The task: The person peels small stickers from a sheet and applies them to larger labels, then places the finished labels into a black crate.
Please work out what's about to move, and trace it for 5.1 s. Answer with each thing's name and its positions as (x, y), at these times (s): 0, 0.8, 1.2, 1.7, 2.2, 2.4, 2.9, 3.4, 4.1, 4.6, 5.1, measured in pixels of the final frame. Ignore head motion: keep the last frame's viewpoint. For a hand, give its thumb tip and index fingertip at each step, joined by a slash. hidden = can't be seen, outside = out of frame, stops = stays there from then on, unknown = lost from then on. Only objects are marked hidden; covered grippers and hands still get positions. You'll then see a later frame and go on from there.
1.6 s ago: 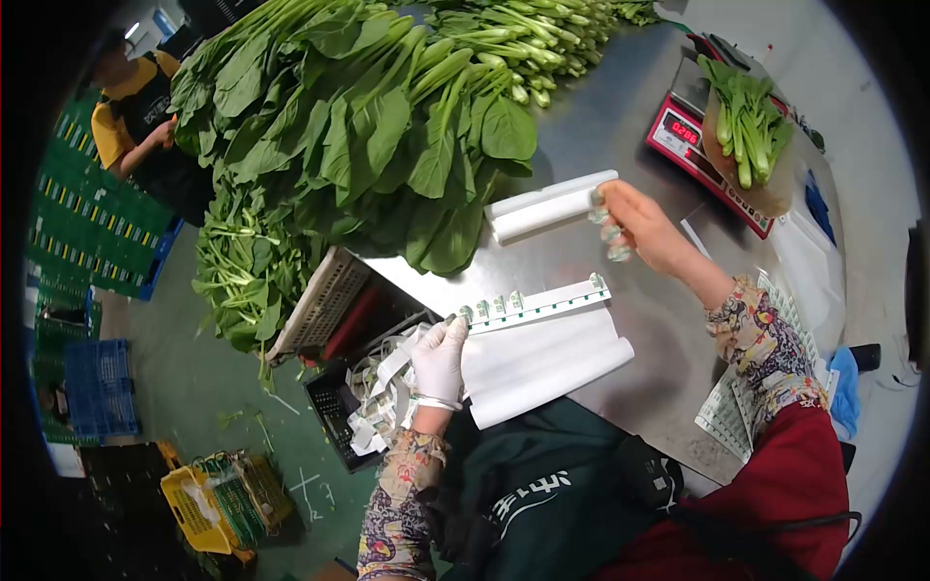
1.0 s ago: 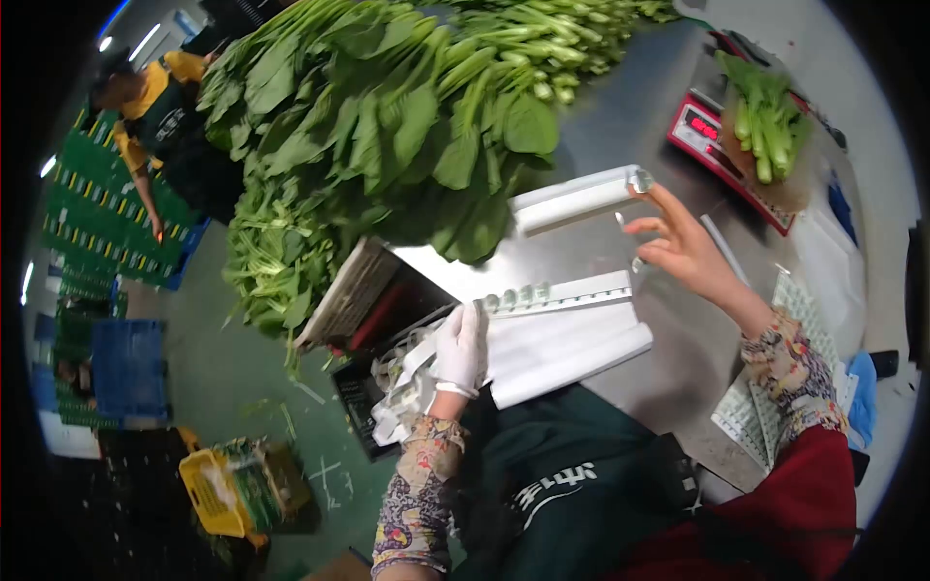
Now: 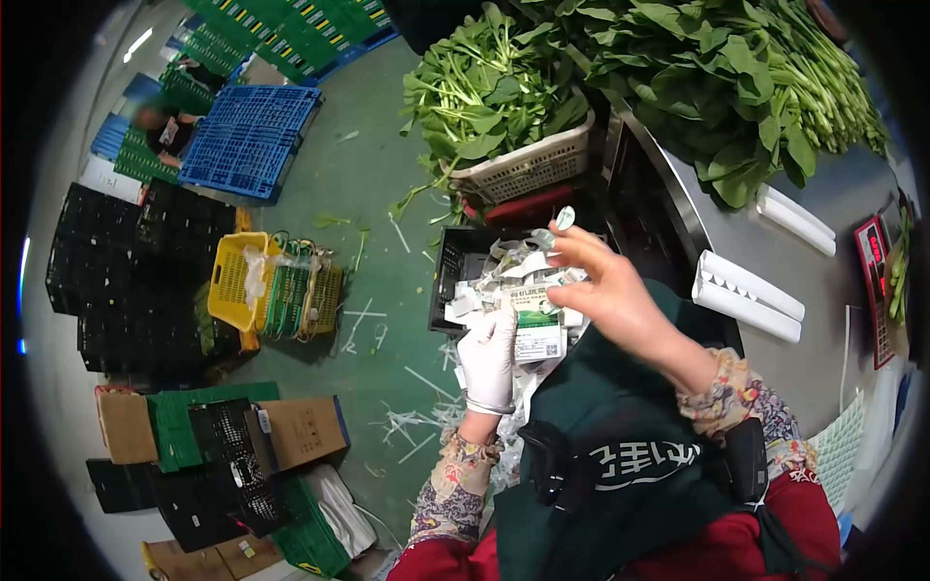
curled white sticker sheet: (747, 298) (747, 298) (747, 298) (747, 298) (747, 298) (747, 298) (747, 298) (747, 298) (747, 298) (747, 298) (681, 312)
strip of large green-and-white labels: (536, 321) (544, 325) (544, 329) (542, 321) (550, 325) (555, 296) (547, 331) (554, 330) (539, 313) (542, 323) (578, 324)
left hand: (506, 311)/(520, 308) (522, 315)/(531, 311) (528, 319)/(531, 313) (523, 321)/(531, 317) (531, 320)/(536, 313) (558, 336)/(552, 308) (519, 315)/(527, 311) (531, 318)/(537, 313) (537, 322)/(544, 326) (524, 306)/(524, 314) (598, 283)/(587, 239)
right hand: (557, 291)/(552, 248) (563, 311)/(559, 236) (556, 325)/(546, 253) (565, 298)/(570, 245) (554, 329)/(558, 263) (561, 290)/(580, 219) (564, 317)/(563, 277) (564, 325)/(568, 272) (563, 330)/(581, 334) (779, 302)/(777, 273) (732, 292)/(719, 285)

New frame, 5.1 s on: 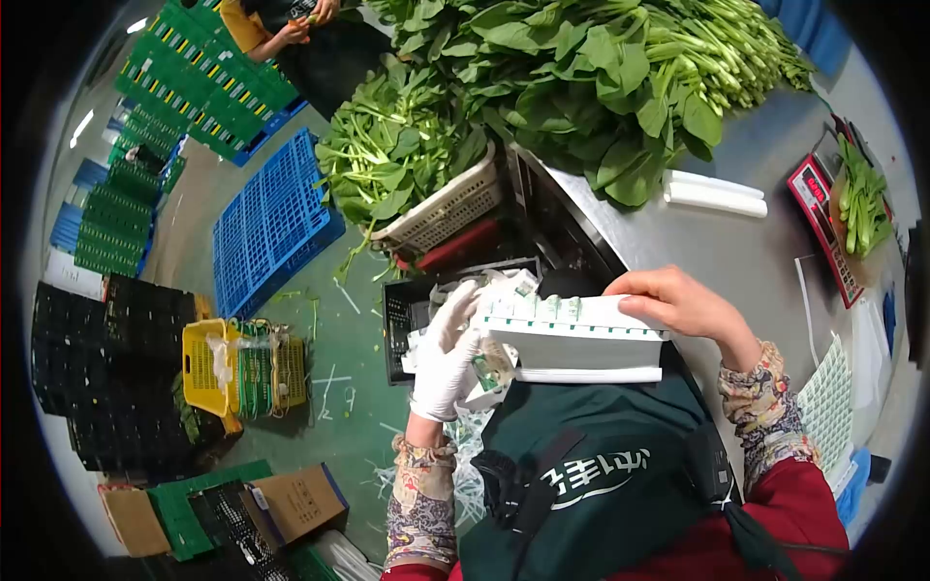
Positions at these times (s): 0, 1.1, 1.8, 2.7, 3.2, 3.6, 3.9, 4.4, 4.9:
curled white sticker sheet: (575, 337) (545, 362) (538, 359) (572, 327) (813, 325) stops
strip of large green-and-white labels: (494, 363) (471, 393) (471, 393) (471, 393) (476, 361) (484, 349) (493, 351) (493, 346) (509, 338)
left hand: (482, 331)/(468, 290) (502, 352)/(486, 297) (491, 354)/(474, 312) (535, 353)/(511, 297) (426, 317)/(413, 286) (435, 339)/(405, 300) (459, 372)/(463, 365) (461, 348)/(470, 345) (480, 358)/(484, 351)
right hand: (625, 305)/(614, 300) (510, 342)/(515, 332) (555, 344)/(520, 283) (621, 324)/(597, 288) (828, 250)/(835, 214) (519, 344)/(474, 309) (507, 296)/(484, 270) (488, 335)/(489, 294) (501, 298)/(518, 236)

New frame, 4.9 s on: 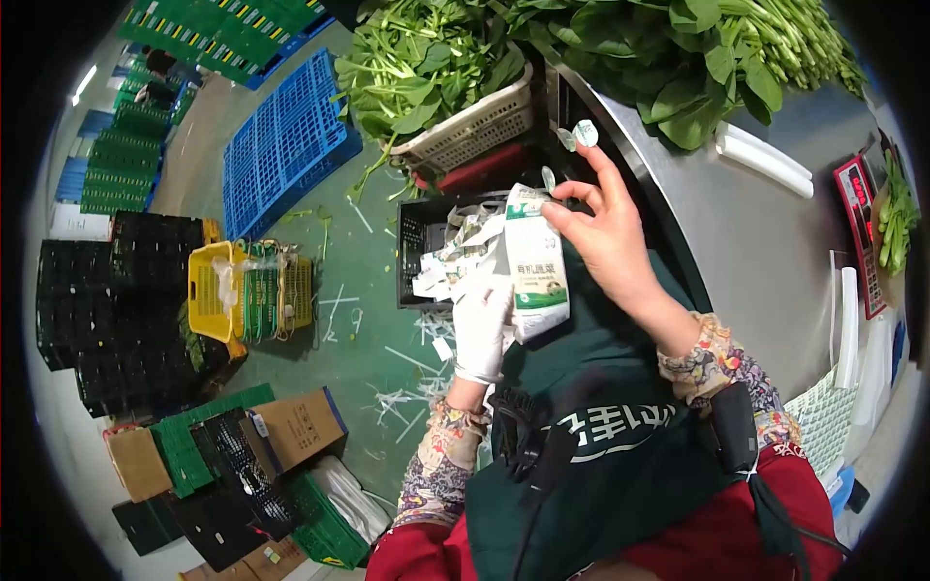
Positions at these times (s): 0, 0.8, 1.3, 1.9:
strip of large green-and-white labels: (536, 269) (526, 280) (525, 272) (516, 289)
left hand: (508, 287)/(512, 280) (502, 291)/(504, 282) (505, 285)/(503, 264) (490, 282)/(492, 277)
right hand: (544, 221)/(568, 154) (542, 245)/(548, 189) (532, 281)/(544, 209) (519, 297)/(533, 286)

